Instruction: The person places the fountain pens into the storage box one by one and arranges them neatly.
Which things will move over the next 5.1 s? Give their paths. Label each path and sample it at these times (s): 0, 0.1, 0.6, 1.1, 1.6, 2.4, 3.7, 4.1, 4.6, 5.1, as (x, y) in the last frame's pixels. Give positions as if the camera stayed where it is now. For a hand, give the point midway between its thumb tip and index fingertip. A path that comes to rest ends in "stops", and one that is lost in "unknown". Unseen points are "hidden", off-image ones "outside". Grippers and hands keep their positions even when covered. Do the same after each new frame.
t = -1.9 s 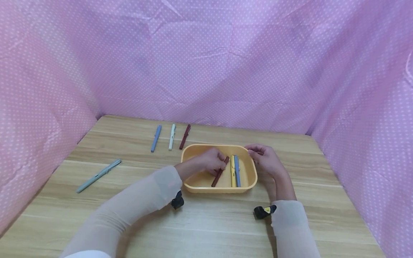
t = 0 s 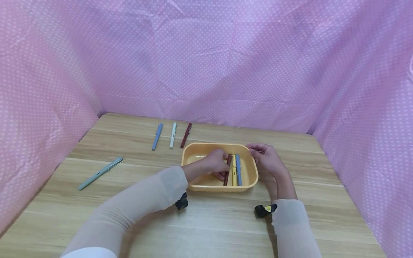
dark red fountain pen: (187, 135) (187, 135) (187, 135) (187, 135) (187, 135) (187, 135) (187, 132) (188, 126) (189, 124) (196, 125)
left hand: (228, 167) (228, 167) (228, 167) (227, 159) (219, 140) (195, 126) (187, 130) (188, 124) (189, 122) (196, 122)

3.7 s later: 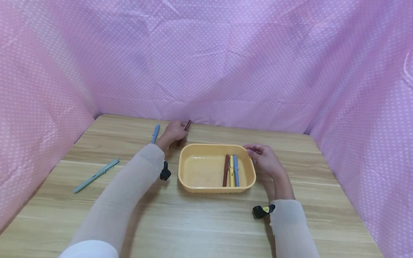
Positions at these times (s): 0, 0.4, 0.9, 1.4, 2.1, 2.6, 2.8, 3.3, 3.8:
dark red fountain pen: (184, 133) (185, 127) (186, 126) (193, 127) (202, 137) (208, 145) (210, 148) (216, 158) (217, 166)
left hand: (184, 132) (185, 125) (186, 123) (193, 124) (203, 134) (209, 143) (211, 145) (216, 156) (218, 164)

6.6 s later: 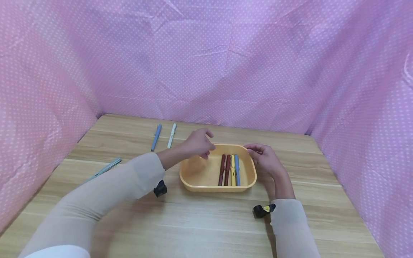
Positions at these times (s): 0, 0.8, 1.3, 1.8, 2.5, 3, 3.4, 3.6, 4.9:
blue fountain pen: (156, 138) (156, 138) (156, 138) (154, 133) (155, 134) (155, 133) (154, 129) (153, 128) (164, 114)
left hand: (212, 143) (178, 119) (160, 121) (152, 128) (155, 133) (153, 132) (153, 126) (153, 125) (169, 115)

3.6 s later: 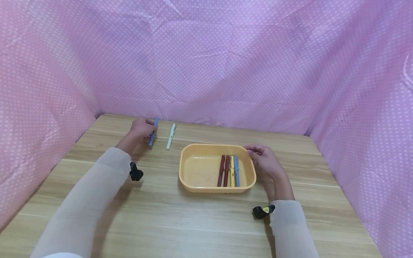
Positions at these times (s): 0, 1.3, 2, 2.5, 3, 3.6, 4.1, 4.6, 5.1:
blue fountain pen: (154, 132) (168, 120) (190, 122) (203, 131) (208, 140) (208, 144) (204, 144) (204, 150) (206, 159)
left hand: (152, 126) (169, 116) (192, 119) (204, 125) (210, 133) (212, 139) (211, 141) (211, 148) (213, 157)

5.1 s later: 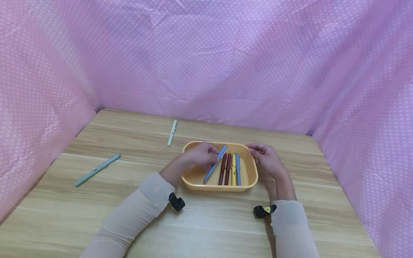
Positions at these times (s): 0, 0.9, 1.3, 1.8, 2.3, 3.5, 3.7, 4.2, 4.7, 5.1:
blue fountain pen: (215, 164) (210, 168) (210, 171) (211, 171) (210, 169) (219, 170) stops
left hand: (218, 159) (213, 166) (211, 170) (211, 170) (210, 168) (220, 169) (220, 170) (220, 168) (210, 145) (194, 132)

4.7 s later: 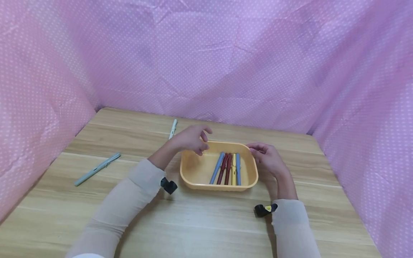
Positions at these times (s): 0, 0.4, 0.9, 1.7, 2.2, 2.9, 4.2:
pale mint-white fountain pen: (172, 131) (172, 131) (172, 131) (169, 129) (173, 131) (174, 129) (191, 124)
left hand: (208, 141) (193, 128) (176, 124) (170, 134) (170, 133) (172, 128) (191, 124)

